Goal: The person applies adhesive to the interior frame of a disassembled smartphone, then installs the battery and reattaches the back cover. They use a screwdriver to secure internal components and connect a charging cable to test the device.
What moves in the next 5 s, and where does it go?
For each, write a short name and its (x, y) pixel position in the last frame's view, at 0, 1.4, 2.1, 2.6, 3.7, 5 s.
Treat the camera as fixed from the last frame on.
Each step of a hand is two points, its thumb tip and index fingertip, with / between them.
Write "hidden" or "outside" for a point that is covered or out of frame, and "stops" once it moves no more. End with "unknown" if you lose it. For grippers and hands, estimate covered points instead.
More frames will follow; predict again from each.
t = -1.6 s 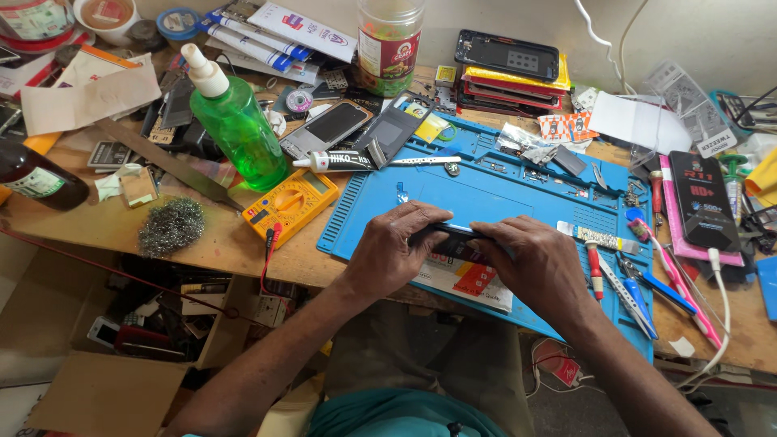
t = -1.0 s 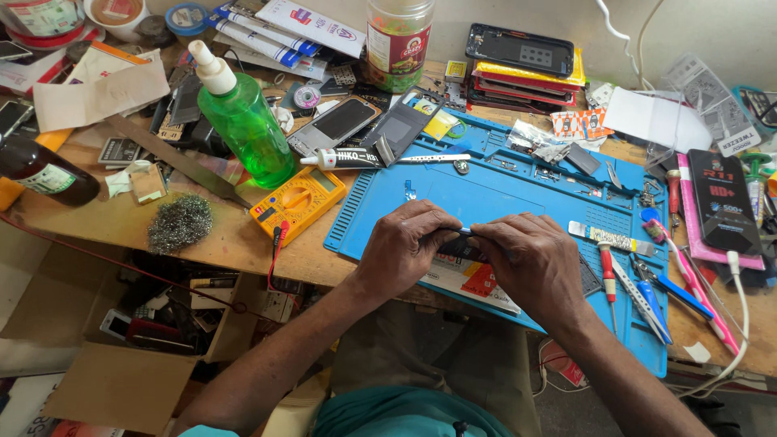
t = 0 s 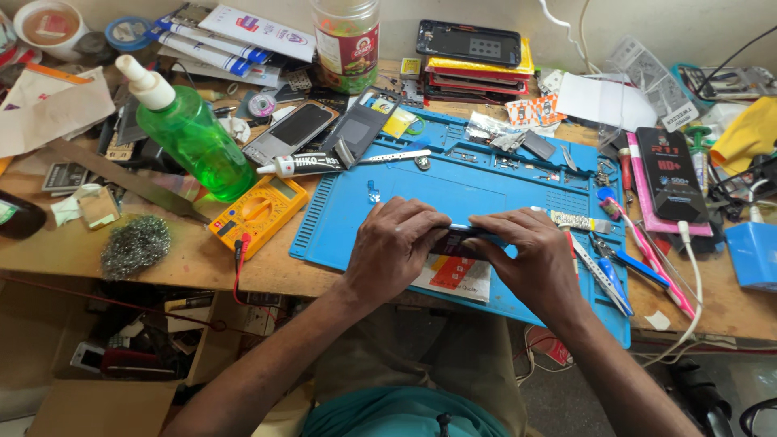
blue smartphone with open back: (461, 240) (462, 232) (429, 234) (434, 233) (423, 236) (447, 236)
left hand: (444, 233)/(446, 223) (442, 215)/(451, 203) (411, 229)/(412, 212) (422, 227)/(423, 215) (391, 226)/(391, 215) (422, 239)/(428, 217)
right hand: (474, 245)/(474, 221) (489, 225)/(489, 206) (451, 237)/(443, 216) (445, 234)/(441, 216) (458, 238)/(456, 220) (469, 237)/(466, 222)

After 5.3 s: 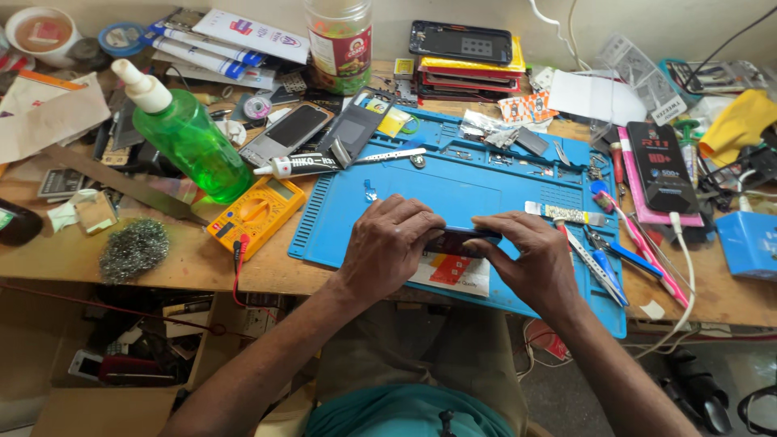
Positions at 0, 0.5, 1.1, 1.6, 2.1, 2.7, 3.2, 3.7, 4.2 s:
blue smartphone with open back: (458, 242) (470, 246) (482, 228) (434, 203) (427, 203) (464, 222) (451, 228) (441, 240) (422, 231)
left hand: (438, 233)/(440, 225) (456, 240)/(457, 229) (468, 213)/(477, 200) (390, 171)/(396, 150) (400, 220)/(408, 208) (421, 221)/(423, 187) (436, 237)/(441, 227) (370, 247)/(388, 224) (362, 250)/(379, 218)
right hand: (472, 246)/(475, 222) (487, 250)/(488, 232) (515, 232)/(517, 206) (474, 238)/(472, 212) (520, 215)/(527, 184) (486, 239)/(476, 225) (467, 244)/(460, 236) (458, 239)/(463, 225) (420, 243)/(401, 232)

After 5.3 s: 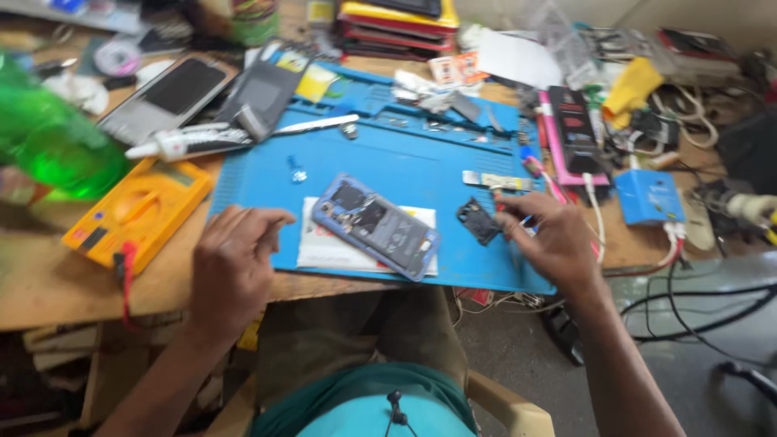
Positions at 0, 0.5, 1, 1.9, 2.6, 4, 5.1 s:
black POCO motherboard cover: (478, 221) (496, 210) (398, 285) (369, 238) (363, 202) stops
left hand: (271, 230)/(288, 217) (291, 245)/(289, 214) (366, 308)/(371, 296) (333, 249)/(327, 223) (295, 231)/(289, 209) (302, 238)/(307, 207) (299, 244)/(316, 203)
right hand: (499, 217)/(503, 198) (507, 221)/(502, 196) (398, 299)/(393, 262) (352, 274)/(356, 222) (347, 235)/(349, 196) (355, 225)/(357, 189) (347, 238)/(345, 206)

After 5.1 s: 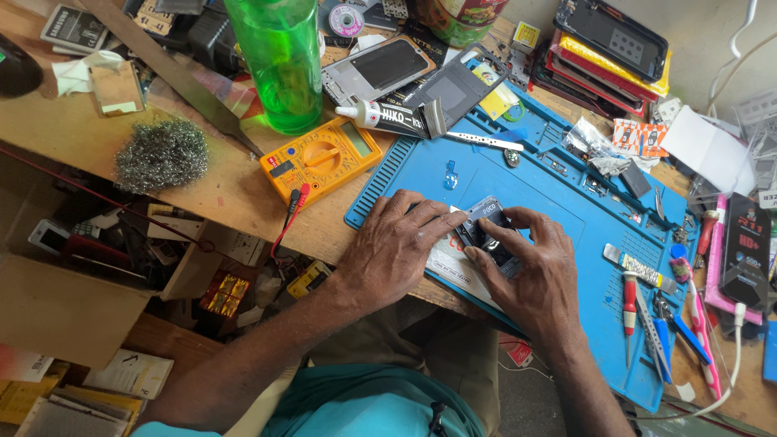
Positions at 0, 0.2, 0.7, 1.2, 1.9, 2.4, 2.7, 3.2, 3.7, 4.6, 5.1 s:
blue smartphone with open back: (501, 248) (500, 248) (499, 252) (497, 252) (518, 328) (510, 349) (511, 343) (515, 329) (542, 286) (506, 274) (519, 268)
black POCO motherboard cover: (482, 222) (482, 221) (481, 225) (478, 225) (526, 281) (526, 302) (520, 291) (518, 273) (502, 255) (490, 254) (493, 249)
left hand: (428, 242)/(463, 212) (430, 243)/(464, 219) (428, 238)/(462, 217) (434, 234)/(448, 202) (512, 287)/(522, 283) (519, 296)/(521, 304) (511, 272)/(519, 289) (504, 261)/(513, 274) (476, 291)/(504, 251) (461, 301)/(493, 261) (473, 273)/(483, 214)
right hand: (472, 255)/(483, 224) (472, 257)/(481, 225) (471, 261)/(482, 226) (474, 278)/(506, 217) (561, 294)/(550, 268) (549, 300)/(535, 295) (546, 281)/(536, 285) (543, 279)/(529, 277) (513, 239)/(500, 239) (493, 303)/(508, 247) (501, 299)/(524, 237)

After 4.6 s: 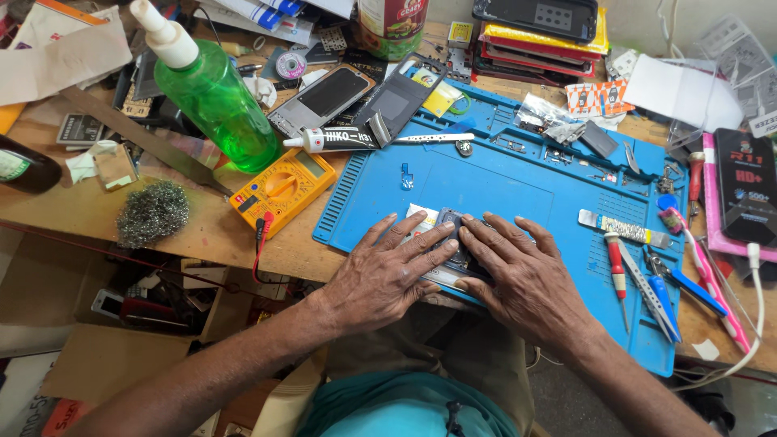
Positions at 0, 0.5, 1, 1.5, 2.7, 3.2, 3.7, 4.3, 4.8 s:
blue smartphone with open back: (469, 255) (481, 247) (478, 265) (497, 278) (490, 256) stops
black POCO motherboard cover: (449, 238) (452, 233) (461, 240) (461, 243) (470, 206) (474, 204) stops
left hand: (431, 288)/(452, 244) (437, 259)/(436, 202) (456, 244)/(458, 230) (459, 249)/(461, 236) (477, 195)/(488, 189) (478, 185)/(489, 186) stops
right hand: (460, 284)/(465, 228) (471, 280)/(479, 216) (467, 293)/(484, 232) (476, 245)/(473, 230) (501, 188)/(491, 194) (500, 178)/(497, 190) (494, 183)/(498, 192) stops

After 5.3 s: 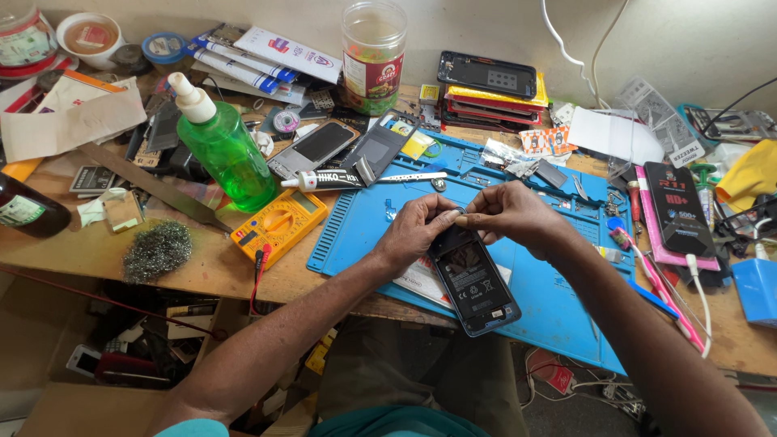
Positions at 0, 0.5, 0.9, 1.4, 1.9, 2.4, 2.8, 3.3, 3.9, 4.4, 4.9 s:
blue smartphone with open back: (475, 276) (478, 278) (481, 271) (480, 288) (474, 293) (476, 301) (476, 303) (473, 298) (484, 262) (474, 235) (469, 229)
black POCO motherboard cover: (453, 238) (454, 240) (465, 228) (473, 243) (464, 247) (468, 256) (472, 258) (464, 252) (489, 247) (479, 221) (479, 209)
left hand: (457, 212)/(460, 216) (451, 238)/(465, 219) (447, 223)/(451, 211) (451, 238)/(454, 233) (443, 241)/(447, 238) (448, 249)/(453, 244) (454, 256)/(461, 247) (446, 263)/(450, 242) (465, 255)/(471, 231) (464, 225)/(470, 206) (462, 210)/(466, 192)
right hand: (463, 220)/(468, 224) (477, 234)/(476, 236) (485, 229)/(482, 228) (496, 237)/(491, 243) (485, 237)/(479, 247) (483, 239)/(477, 247) (476, 249)/(478, 251) (477, 255)/(473, 257) (510, 260)/(519, 234) (490, 229)/(492, 211) (491, 217)/(494, 196)

